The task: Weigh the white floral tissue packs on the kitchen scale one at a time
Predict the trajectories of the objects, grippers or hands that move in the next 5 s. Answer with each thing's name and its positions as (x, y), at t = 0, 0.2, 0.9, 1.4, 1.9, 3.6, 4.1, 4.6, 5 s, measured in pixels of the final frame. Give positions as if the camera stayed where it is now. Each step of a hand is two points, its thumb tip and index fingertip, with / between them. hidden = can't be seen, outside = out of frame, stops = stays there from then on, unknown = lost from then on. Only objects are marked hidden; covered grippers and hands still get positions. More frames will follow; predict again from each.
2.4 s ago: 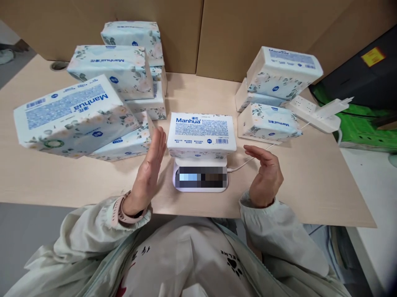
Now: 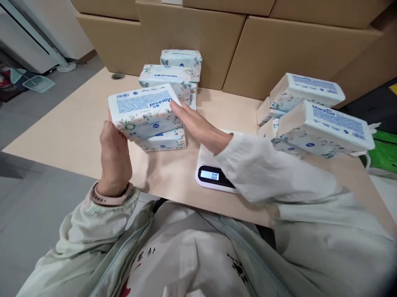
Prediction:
white floral tissue pack: (146, 111) (201, 114) (234, 106) stops
white floral tissue pack: (163, 140) (163, 140) (163, 140) (163, 140) (163, 140) (163, 140) (168, 125) (232, 136) (232, 136)

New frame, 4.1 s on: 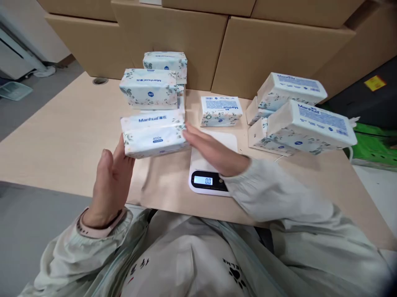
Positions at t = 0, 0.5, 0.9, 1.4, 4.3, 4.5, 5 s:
white floral tissue pack: (155, 133) (233, 75) stops
white floral tissue pack: (150, 87) (150, 87) (150, 87) (150, 87) (199, 106) (222, 138) (225, 140)
right hand: (179, 131)/(176, 119) (269, 151)/(258, 137) (283, 152)/(258, 149) (280, 153)/(261, 149) (239, 120)/(226, 107) (257, 164)/(250, 143) (295, 160)/(261, 156)

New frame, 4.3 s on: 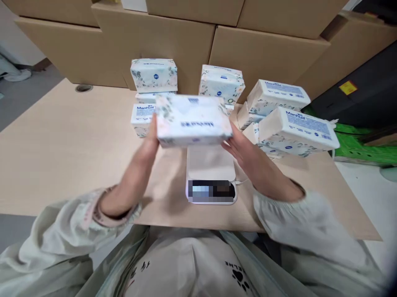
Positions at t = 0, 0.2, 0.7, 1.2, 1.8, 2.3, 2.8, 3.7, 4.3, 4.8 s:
white floral tissue pack: (192, 120) (217, 150) (220, 150) (220, 150) (220, 150) (220, 150) (220, 150) (219, 112) (221, 117) (221, 117)
white floral tissue pack: (143, 120) (143, 120) (143, 120) (143, 120) (143, 120) (143, 120) (143, 120) (143, 120) (143, 120) (210, 139)
right hand: (233, 134)/(219, 118) (253, 173)/(244, 151) (287, 166)/(255, 162) (296, 166)/(259, 164) (294, 165)/(257, 165) (291, 165)/(256, 166) (290, 164)/(255, 165) (235, 114)/(235, 108) (191, 100)/(186, 114) (240, 143)/(230, 125)

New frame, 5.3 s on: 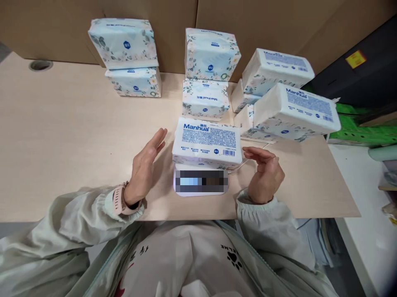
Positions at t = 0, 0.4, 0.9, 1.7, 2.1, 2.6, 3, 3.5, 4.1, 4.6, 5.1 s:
white floral tissue pack: (207, 144) (207, 144) (207, 144) (207, 144) (215, 85) (212, 73) stops
white floral tissue pack: (123, 43) (123, 43) (123, 43) (123, 43) (123, 43) (123, 43) (120, 43) (91, 78) (200, 122) (207, 140) (207, 140)
white floral tissue pack: (134, 82) (134, 82) (134, 82) (134, 82) (134, 82) (134, 82) (134, 82) (108, 119) (108, 130) stops
left hand: (154, 148)/(162, 131) (154, 145)/(166, 135) (155, 143)/(167, 137) (156, 148)/(168, 139) (174, 102)/(186, 88) (126, 49)/(134, 50) (58, 20)/(93, 28) (57, 78)/(83, 80) (153, 176)/(158, 128) (157, 155)/(162, 132) (154, 149)/(161, 134)
right hand: (273, 155)/(247, 149) (277, 155)/(247, 152) (276, 156)/(245, 155) (265, 163)/(241, 156) (247, 122)/(237, 98) (242, 79)/(244, 57) (156, 18)/(154, 47) (101, 86)/(131, 78) (238, 176)/(242, 138) (257, 165)/(251, 147) (271, 163)/(253, 155)

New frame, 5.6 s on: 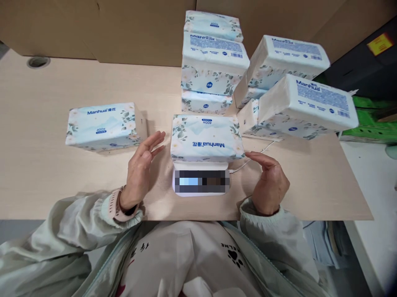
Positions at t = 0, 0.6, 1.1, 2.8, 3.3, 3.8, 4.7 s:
white floral tissue pack: (207, 138) (207, 138) (207, 138) (131, 75) (137, 75) stops
white floral tissue pack: (105, 127) (105, 127) (105, 127) (105, 127) (104, 130) (204, 136) (209, 138)
left hand: (150, 149)/(160, 134) (150, 150)/(160, 138) (149, 149)/(160, 138) (97, 42)/(99, 65) (32, 125)/(75, 132) (163, 151)/(179, 137) (124, 124)/(146, 137)
right hand: (275, 166)/(251, 159) (273, 167)/(246, 160) (274, 167)/(249, 159) (130, 83)/(135, 76) (110, 110)/(125, 111) (247, 154)/(233, 127) (299, 144)/(253, 150)

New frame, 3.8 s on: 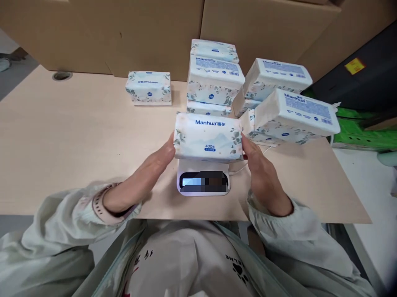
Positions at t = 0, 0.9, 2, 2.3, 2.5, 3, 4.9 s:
white floral tissue pack: (297, 116) (297, 116) (297, 116) (297, 116) (297, 116) (297, 116) (223, 130)
left hand: (176, 146)/(188, 136) (140, 126)/(157, 138) (150, 131)/(163, 141) (150, 131)/(163, 140) (150, 132)/(163, 140) (160, 140)/(172, 139) (191, 157)/(200, 132)
right hand: (246, 153)/(233, 131) (290, 145)/(251, 152) (283, 147)/(247, 151) (287, 146)/(248, 152) (287, 147)/(249, 151) (278, 146)/(246, 143) (244, 171)/(259, 132)

